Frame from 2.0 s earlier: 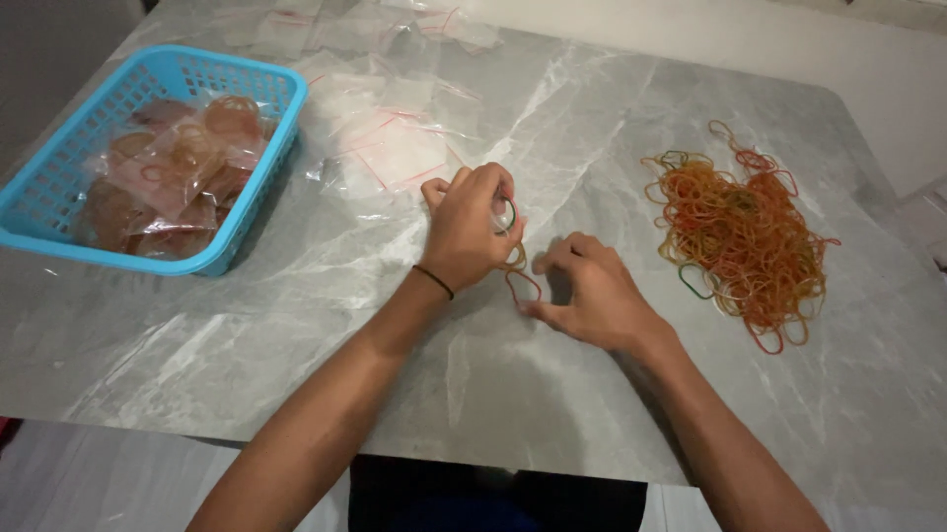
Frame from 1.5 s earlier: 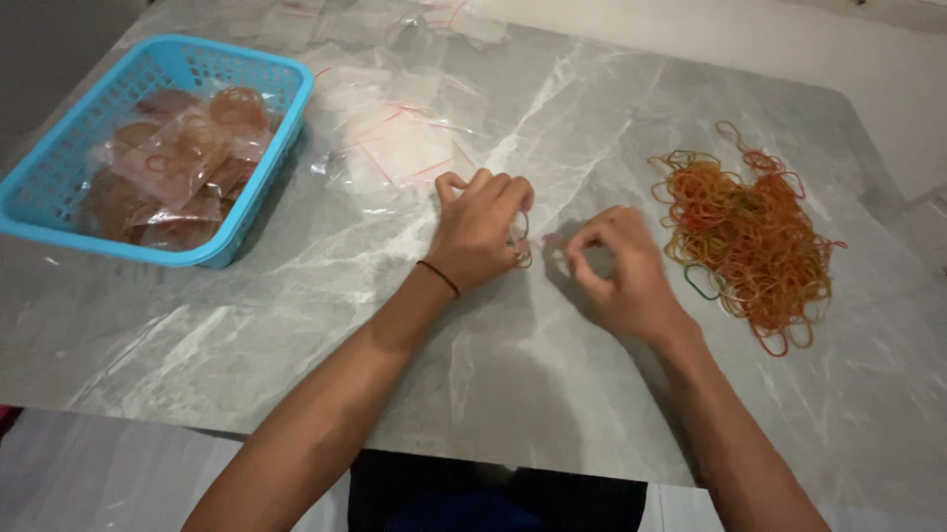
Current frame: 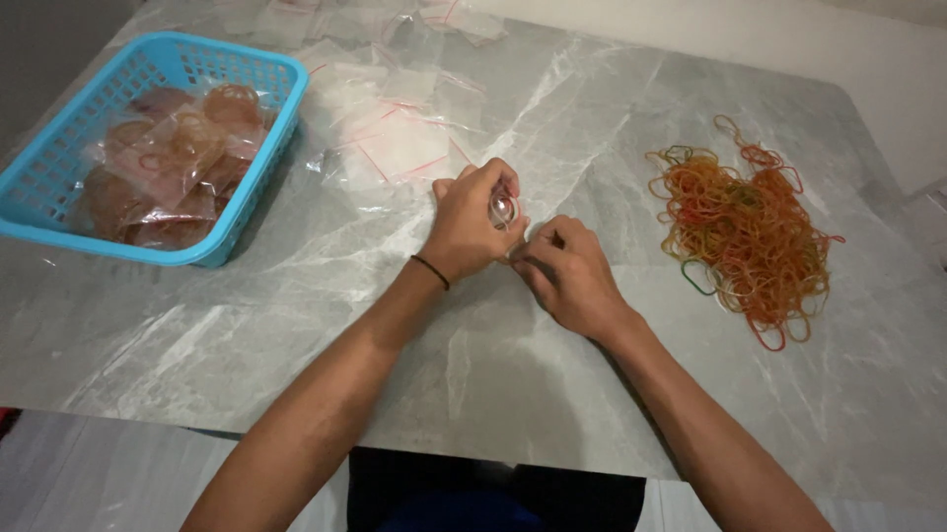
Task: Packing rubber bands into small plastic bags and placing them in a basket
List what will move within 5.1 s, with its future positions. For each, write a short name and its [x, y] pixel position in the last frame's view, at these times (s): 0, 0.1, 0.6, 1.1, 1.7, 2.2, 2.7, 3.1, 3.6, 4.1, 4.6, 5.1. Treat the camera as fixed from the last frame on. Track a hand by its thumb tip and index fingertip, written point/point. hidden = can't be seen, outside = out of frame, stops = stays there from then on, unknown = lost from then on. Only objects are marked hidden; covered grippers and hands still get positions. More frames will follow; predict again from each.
small clear zip bag with rubber bands: [502, 210] [500, 207] [500, 214] [524, 234] [536, 246] [534, 245] [525, 228] [536, 239] [487, 195] [496, 204] [499, 207] [503, 215]
small bunch of yellow and green rubber bands: [516, 256] [516, 252] [528, 243] [541, 232] [538, 249] hidden hidden hidden [523, 246] [526, 247] stops
left hand: [526, 228]/[514, 195] [523, 225]/[512, 194] [518, 229]/[511, 200] [543, 240]/[535, 221] [544, 256]/[542, 231] [551, 255]/[542, 233] [548, 236]/[537, 214] [549, 256]/[550, 223] [505, 218]/[507, 179] [506, 224]/[514, 188] [509, 222]/[517, 188] [510, 230]/[519, 197]
right hand: [517, 265]/[513, 262] [523, 258]/[519, 259] [563, 223]/[565, 221] [553, 232]/[552, 229] [555, 256]/[530, 243] [552, 282]/[523, 245] [561, 276]/[533, 226] [563, 286]/[529, 245] [542, 261]/[526, 236] [543, 252]/[547, 251] [564, 242]/[568, 240] [567, 260]/[563, 244]

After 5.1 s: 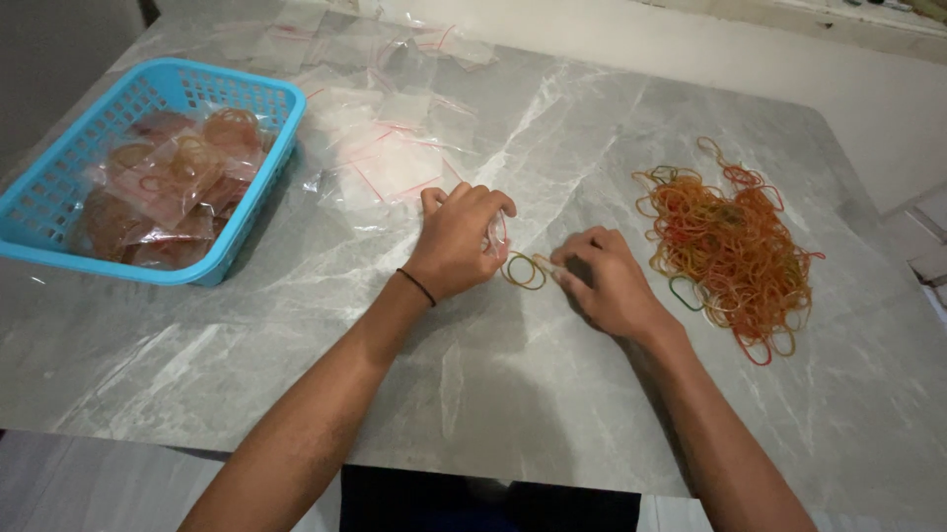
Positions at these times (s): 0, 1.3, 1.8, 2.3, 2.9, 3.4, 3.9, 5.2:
small clear zip bag with rubber bands: [496, 233] [526, 253] [530, 251] [536, 259] [505, 227] [499, 226] [502, 227] [528, 251]
small bunch of yellow and green rubber bands: [524, 270] [531, 269] [536, 268] [532, 269] [527, 271] [523, 270] [540, 256] hidden
left hand: [503, 249]/[511, 217] [547, 258]/[548, 213] [549, 243]/[549, 194] [553, 259]/[556, 209] [508, 244]/[504, 208] [502, 249]/[503, 208] [498, 244]/[505, 207] [528, 250]/[529, 232]
right hand: [558, 277]/[554, 262] [533, 303]/[510, 256] [560, 282]/[544, 253] [534, 280]/[521, 271] [560, 259]/[552, 241] [538, 277]/[542, 271] [556, 261]/[557, 246] [518, 293]/[511, 252]

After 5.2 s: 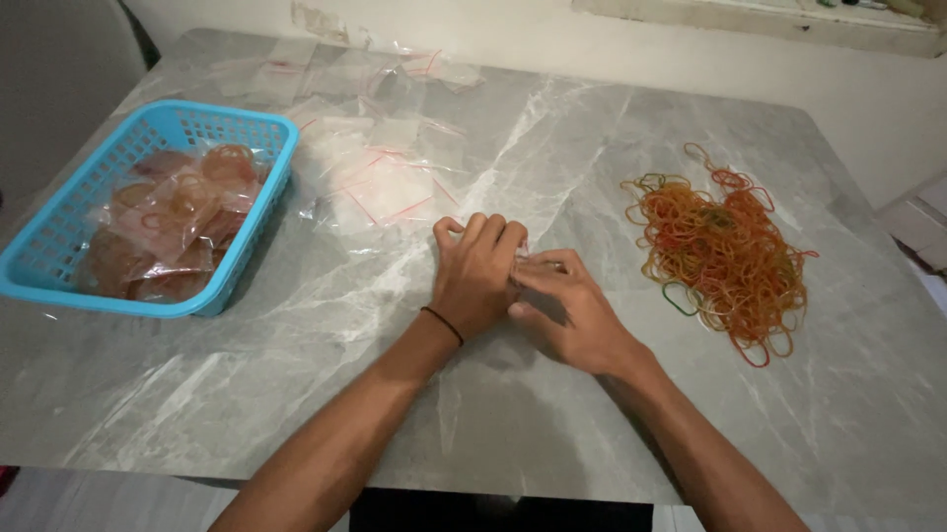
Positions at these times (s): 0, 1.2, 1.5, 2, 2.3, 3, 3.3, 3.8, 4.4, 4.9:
small clear zip bag with rubber bands: [518, 266] [510, 260] [522, 274] [505, 265] [458, 245] [519, 272] [511, 264] [505, 266] [517, 272] [526, 287]
orange rubber band: hidden hidden hidden hidden [479, 257] [515, 273] [532, 280] [551, 257] [517, 272] hidden
left hand: [518, 265]/[517, 248] [504, 266]/[508, 245] [517, 260]/[519, 262] [501, 270]/[506, 252] [457, 258]/[458, 239] [528, 260]/[520, 256] [513, 257]/[514, 249] [514, 275]/[507, 255] [531, 277]/[519, 270] [534, 280]/[529, 273]
right hand: [508, 308]/[499, 269] [561, 254]/[562, 249] [516, 277]/[521, 270] [535, 299]/[512, 271] [544, 282]/[525, 269] [530, 286]/[519, 253] [530, 281]/[532, 274] [553, 258]/[557, 253] [530, 289]/[510, 284] [538, 316]/[513, 308]

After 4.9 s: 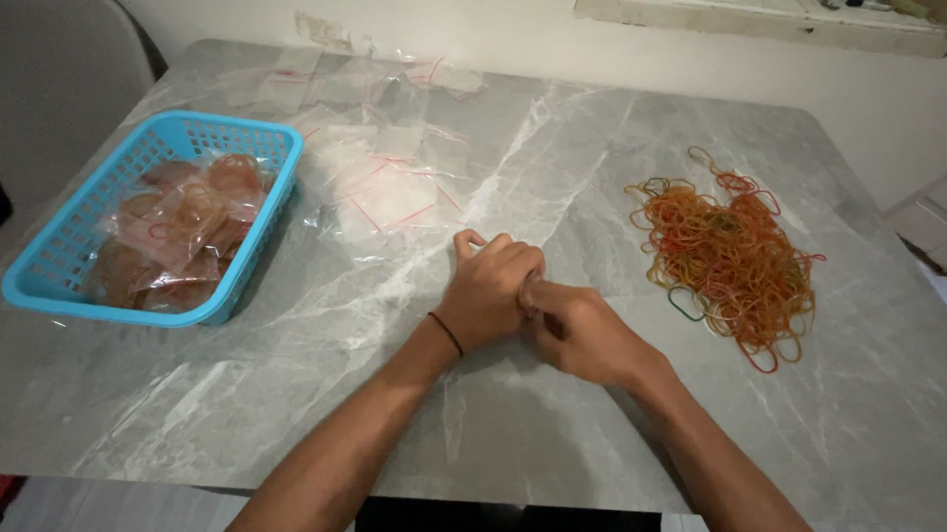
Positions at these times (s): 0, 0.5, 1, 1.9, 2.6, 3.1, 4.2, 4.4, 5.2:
small clear zip bag with rubber bands: [530, 293] [518, 282] [518, 280] [531, 298] [531, 269] [546, 291] [545, 298] stops
left hand: [538, 285]/[532, 279] [521, 271]/[514, 267] [529, 260]/[513, 260] [542, 282]/[521, 268] [558, 293]/[537, 270] [548, 260]/[551, 262] [536, 258]/[540, 265] [538, 262]/[542, 267] [545, 268]/[540, 270]
right hand: [542, 322]/[517, 314] [555, 332]/[519, 273] [567, 316]/[530, 267] [547, 323]/[515, 286] [553, 273]/[548, 251] [560, 260]/[559, 259] [555, 270]/[558, 262] [560, 264]/[557, 265] [553, 273]/[551, 272]

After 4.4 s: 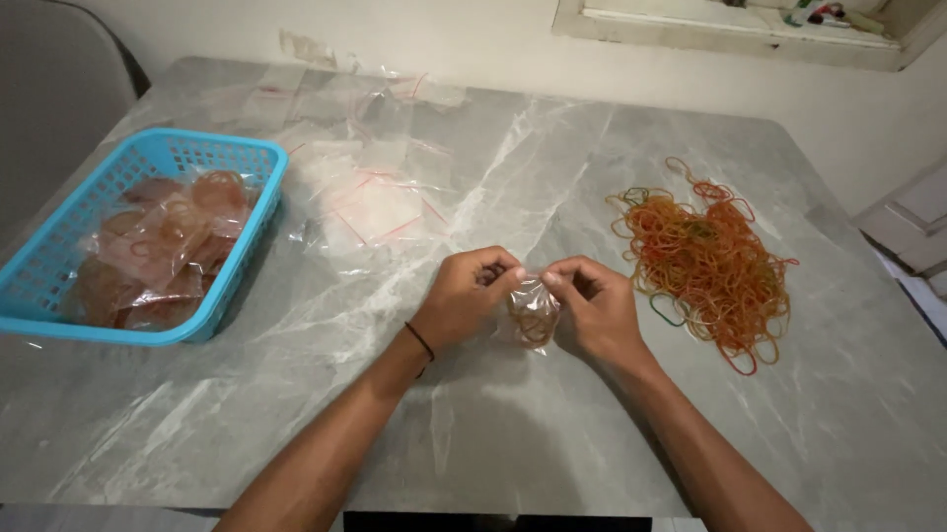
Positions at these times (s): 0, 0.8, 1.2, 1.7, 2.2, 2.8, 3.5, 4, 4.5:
left hand: [521, 272]/[526, 277] [528, 278]/[524, 280] [531, 285]/[527, 285] [526, 280]/[524, 277] [534, 285]/[527, 282] [538, 290]/[529, 282] [527, 288]/[523, 285] [530, 292]/[524, 292] [509, 272]/[504, 268]
right hand: [543, 273]/[540, 275] [537, 283]/[534, 282] [538, 282]/[538, 282] [547, 279]/[548, 281] [543, 285]/[545, 284] [539, 287]/[543, 287] [540, 289]/[545, 286] [533, 293]/[537, 289] [545, 278]/[548, 275]

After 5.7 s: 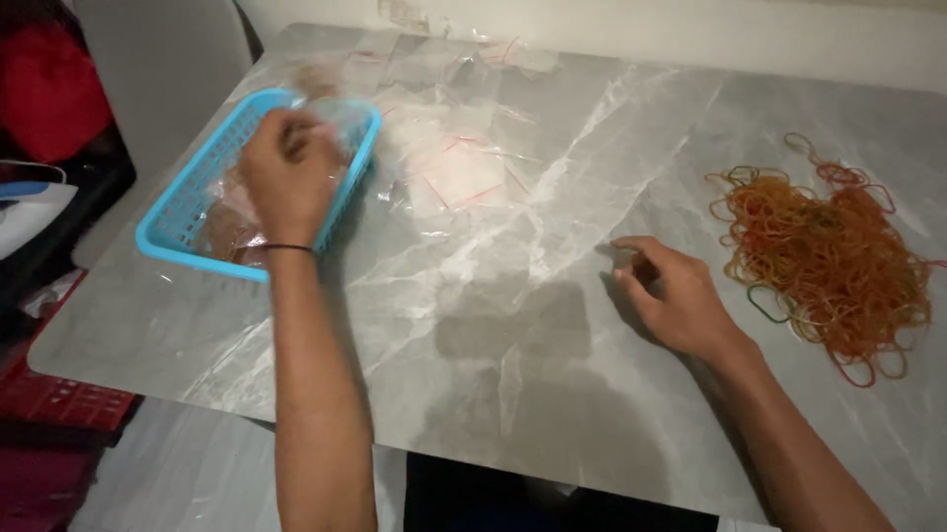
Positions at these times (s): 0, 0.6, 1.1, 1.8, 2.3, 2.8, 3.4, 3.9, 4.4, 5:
small clear zip bag with rubber bands: [314, 100] [252, 156] stops
empty clear zip bag: [462, 173] [462, 173] [462, 173] [493, 191] [579, 227] [594, 232] [619, 250] [614, 273] stops
left hand: [320, 135]/[321, 125] [293, 181]/[286, 168] [429, 191]/[443, 168] [495, 193]/[488, 183] [565, 213]/[577, 203] [572, 219]/[574, 206] [576, 245]/[588, 236] [622, 269]/[612, 269] [605, 254]/[607, 260] [620, 258]/[606, 267]
right hand: [622, 274]/[617, 244] [615, 282]/[605, 268] [611, 279]/[605, 272] [613, 282]/[609, 276] [607, 273]/[609, 231] [627, 256]/[631, 248] [627, 258]/[639, 262] [612, 276]/[616, 269] [622, 263]/[625, 266] [623, 267]/[620, 257]

